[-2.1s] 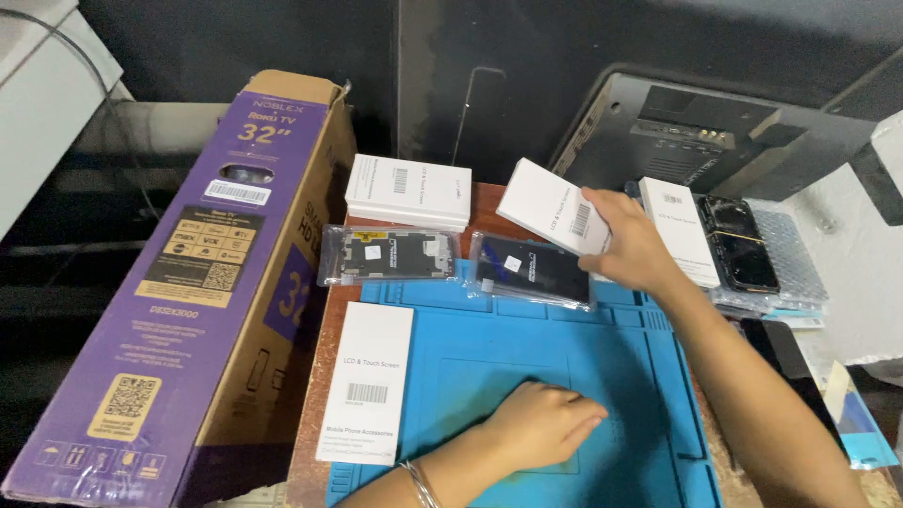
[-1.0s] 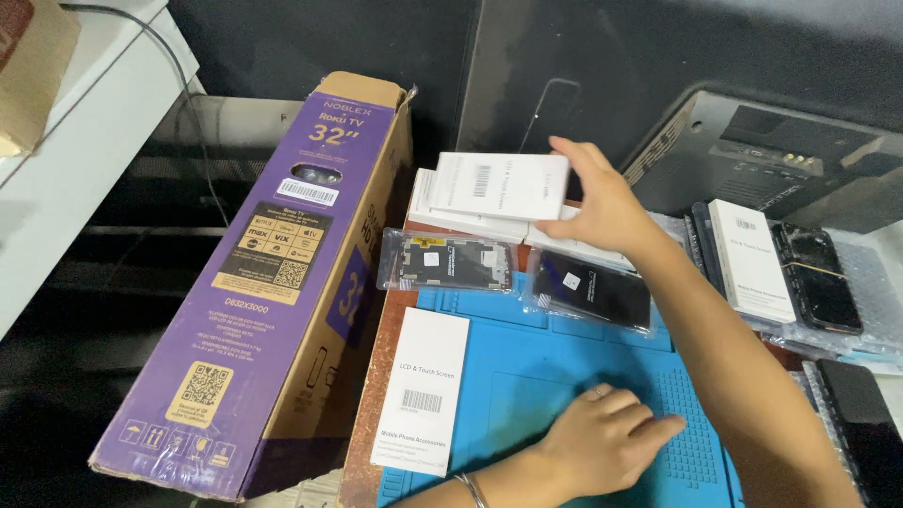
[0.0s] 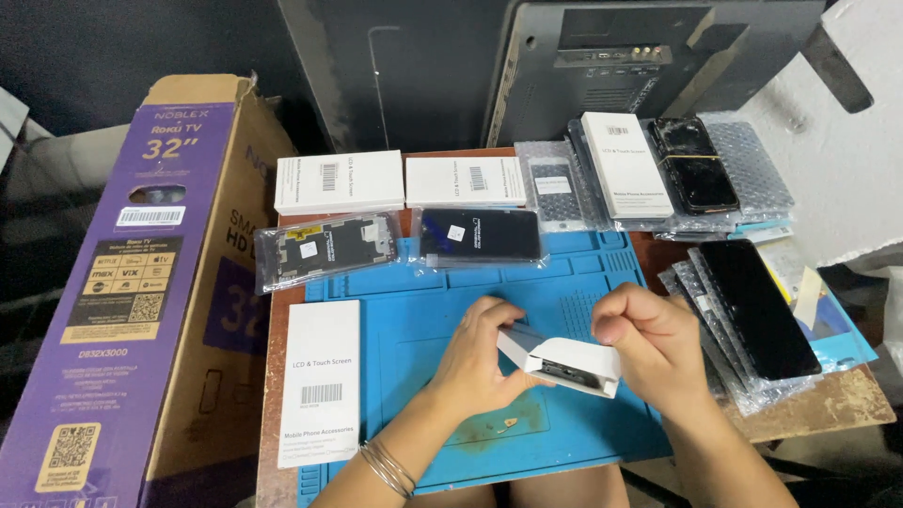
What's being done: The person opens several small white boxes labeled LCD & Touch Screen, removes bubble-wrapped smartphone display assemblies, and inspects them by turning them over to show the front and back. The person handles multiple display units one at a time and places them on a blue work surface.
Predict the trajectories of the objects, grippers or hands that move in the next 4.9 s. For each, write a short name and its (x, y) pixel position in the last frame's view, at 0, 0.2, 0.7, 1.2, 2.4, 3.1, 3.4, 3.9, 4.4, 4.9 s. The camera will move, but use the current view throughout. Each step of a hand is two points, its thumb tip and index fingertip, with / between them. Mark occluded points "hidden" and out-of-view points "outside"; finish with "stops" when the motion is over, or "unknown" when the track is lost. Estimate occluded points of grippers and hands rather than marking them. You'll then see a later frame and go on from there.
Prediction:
white LCD & Touch Screen box with handwriting: (557, 358) (541, 367) (498, 331) (525, 357) (411, 293) (473, 314) (509, 326) (483, 313) (544, 296) (534, 313)
smartphone display assembly: (570, 374) (547, 395) hidden hidden (605, 340) (673, 375) (657, 343) (622, 359) (618, 337) (622, 339)
left hand: (554, 374)/(521, 315) (539, 356)/(504, 308) (554, 368)/(535, 364) (538, 352)/(562, 401) (396, 290)/(358, 236) (457, 325)/(428, 283) (475, 328)/(456, 288) (439, 339)/(411, 289) (445, 336)/(414, 282) (421, 284)/(412, 270)
right hand: (597, 315)/(592, 333) (582, 347)/(587, 361) (626, 389)/(559, 328) (601, 385)/(593, 381) (649, 354)/(651, 336) (740, 283)/(694, 318) (703, 277)/(667, 264) (632, 311)/(607, 318) (636, 309)/(619, 295) (608, 292)/(597, 287)

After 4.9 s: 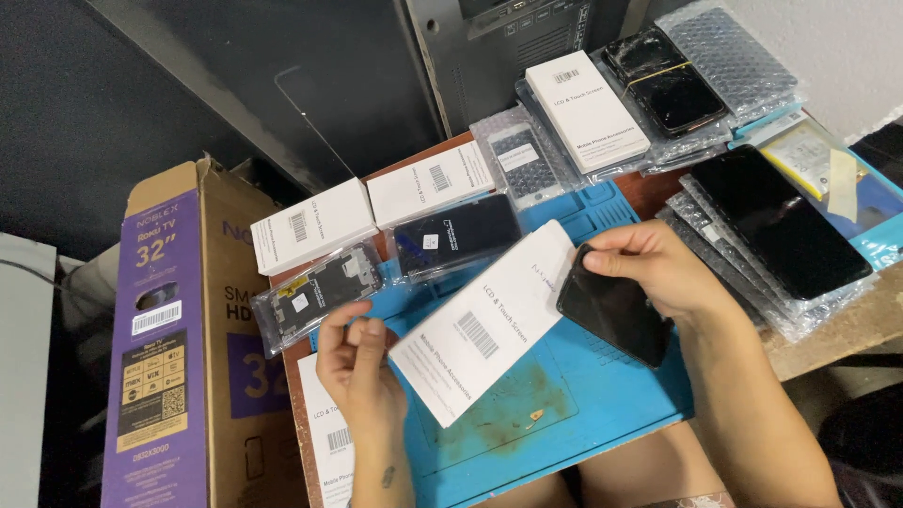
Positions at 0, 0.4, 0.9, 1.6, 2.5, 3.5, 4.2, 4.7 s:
white LCD & Touch Screen box with handwriting: (487, 322) (486, 350) (480, 377) (474, 413) stops
smartphone display assembly: (614, 306) (594, 305) (585, 263) (525, 316) (510, 302) (503, 321) stops
left hand: (376, 323)/(366, 310) (457, 366)/(458, 340) (476, 398)/(441, 392) (491, 349)/(500, 334) (477, 342)/(489, 327) (530, 399)/(487, 294) (499, 344)/(496, 374) (484, 356)/(498, 323)
right hand: (584, 262)/(573, 259) (571, 258)/(560, 261) (621, 199)/(612, 200) (555, 249)/(547, 250) (537, 303)/(515, 238) (518, 328)/(503, 262) (525, 298)/(524, 258) (530, 304)/(540, 259)

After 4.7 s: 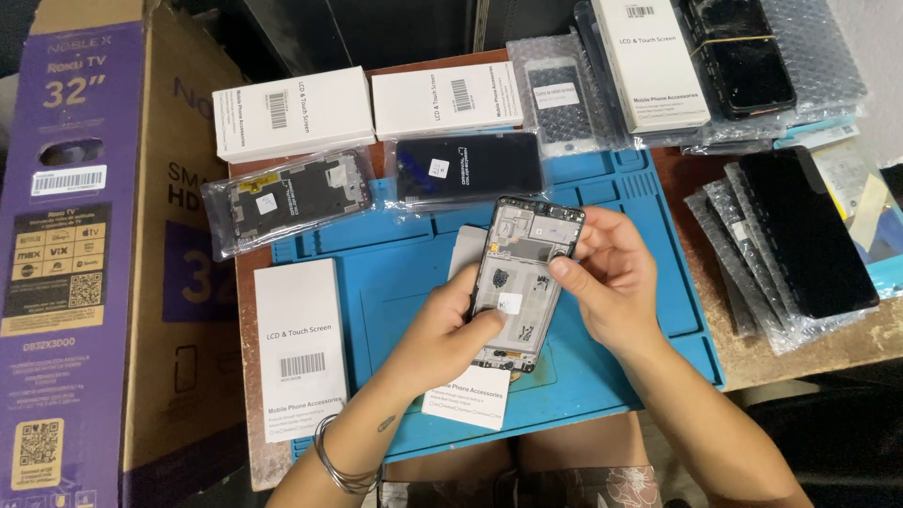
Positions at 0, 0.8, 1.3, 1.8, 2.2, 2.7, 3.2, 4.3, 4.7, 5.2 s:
left hand: (498, 311)/(523, 278) (496, 308)/(523, 286) (496, 317)/(524, 287) (496, 314)/(521, 290) (498, 313)/(523, 292) (499, 317)/(524, 290) (500, 306)/(520, 283) (490, 292)/(497, 308) (484, 285)/(489, 306) (487, 290)/(497, 305)
right hand: (553, 263)/(577, 216) (556, 261)/(579, 214) (558, 264)/(580, 216) (561, 265)/(584, 218) (560, 264)/(584, 217) (558, 264)/(581, 217) (553, 266)/(576, 217) (543, 275)/(573, 226) stops

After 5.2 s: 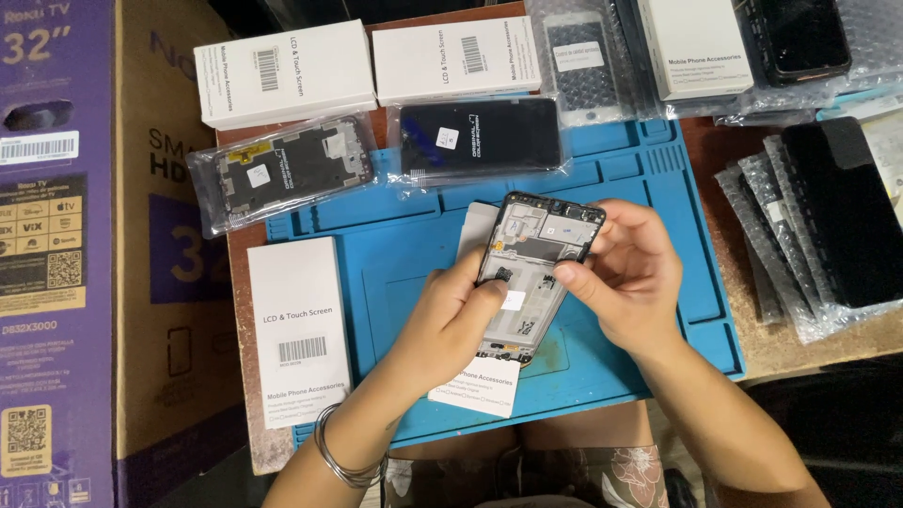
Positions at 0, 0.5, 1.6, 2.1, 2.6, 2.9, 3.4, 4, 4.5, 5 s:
white LCD & Touch Screen box with handwriting: (477, 364) (477, 364) (477, 364) (477, 364) (477, 364) (477, 364) (477, 364) (477, 364) (477, 364) (495, 297)
smartphone display assembly: (532, 277) (531, 277) (528, 278) (526, 279) (535, 325) (528, 301) (535, 261) (546, 240) (556, 258) (664, 119)
left hand: (503, 277)/(513, 294) (508, 269)/(521, 288) (502, 258)/(526, 285) (496, 243)/(539, 275) (515, 259)/(550, 308) (515, 250)/(547, 316) (491, 266)/(518, 253) (475, 247)/(500, 229) (471, 247)/(507, 239) (538, 326)/(503, 232)
right hand: (559, 267)/(594, 211) (578, 261)/(596, 213) (588, 270)/(591, 210) (585, 263)/(588, 199) (569, 295)/(582, 201) (576, 251)/(579, 243) (565, 208)/(565, 151) (562, 234)/(587, 212) (583, 247)/(587, 245) (680, 154)/(722, 154)

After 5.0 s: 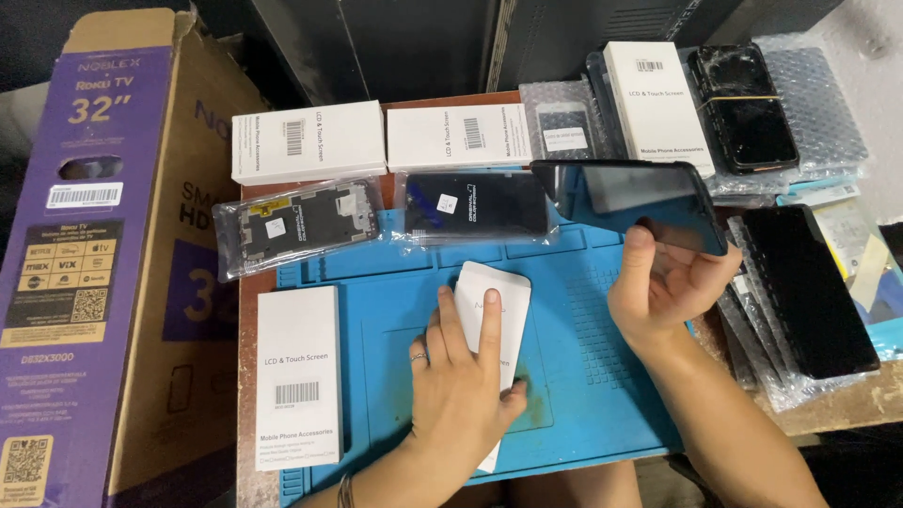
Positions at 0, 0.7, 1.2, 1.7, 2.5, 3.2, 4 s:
white LCD & Touch Screen box with handwriting: (483, 353) (504, 320) (485, 314) (504, 359) (500, 382) (490, 375) (472, 284)
smartphone display assembly: (631, 205) (671, 210) (576, 230) (531, 293) hidden hidden hidden
left hand: (522, 383)/(491, 293) (501, 352)/(503, 302) (501, 341)/(489, 287) (484, 399)/(505, 295) (491, 400)/(544, 331) (470, 382)/(520, 327) (433, 401)/(385, 243)
right hand: (645, 235)/(680, 238) (713, 225)/(740, 215) (582, 280)/(657, 195) (615, 343)/(593, 256) (570, 322)/(562, 314) (566, 305)/(558, 287) (543, 365)/(543, 343)

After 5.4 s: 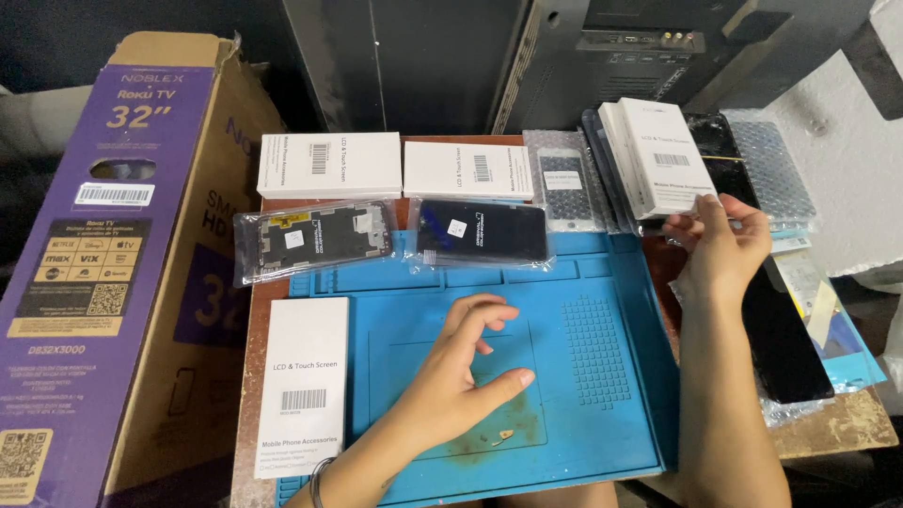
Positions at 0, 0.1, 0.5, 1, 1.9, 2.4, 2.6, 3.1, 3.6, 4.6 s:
white LCD & Touch Screen box: (330, 162) (330, 162) (330, 162) (330, 162) (330, 162) (337, 150) (428, 220) (537, 333) (543, 339) (560, 370)
left hand: (526, 376)/(520, 321) (525, 374)/(520, 321) (534, 388)/(535, 355) (541, 403)/(543, 385) (536, 407)/(539, 390) (527, 385)/(526, 365) (461, 348)/(452, 323) (498, 349)/(497, 318) (518, 351)/(509, 317) (528, 363)/(540, 323)
right hand: (710, 198)/(726, 206) (710, 195)/(721, 201) (675, 194)/(702, 196) (459, 198)/(452, 146) (421, 163)/(416, 131) (376, 197)/(345, 101) (465, 275)/(462, 183) (567, 340)/(561, 318) (568, 334)/(571, 323) (616, 393)/(602, 365)

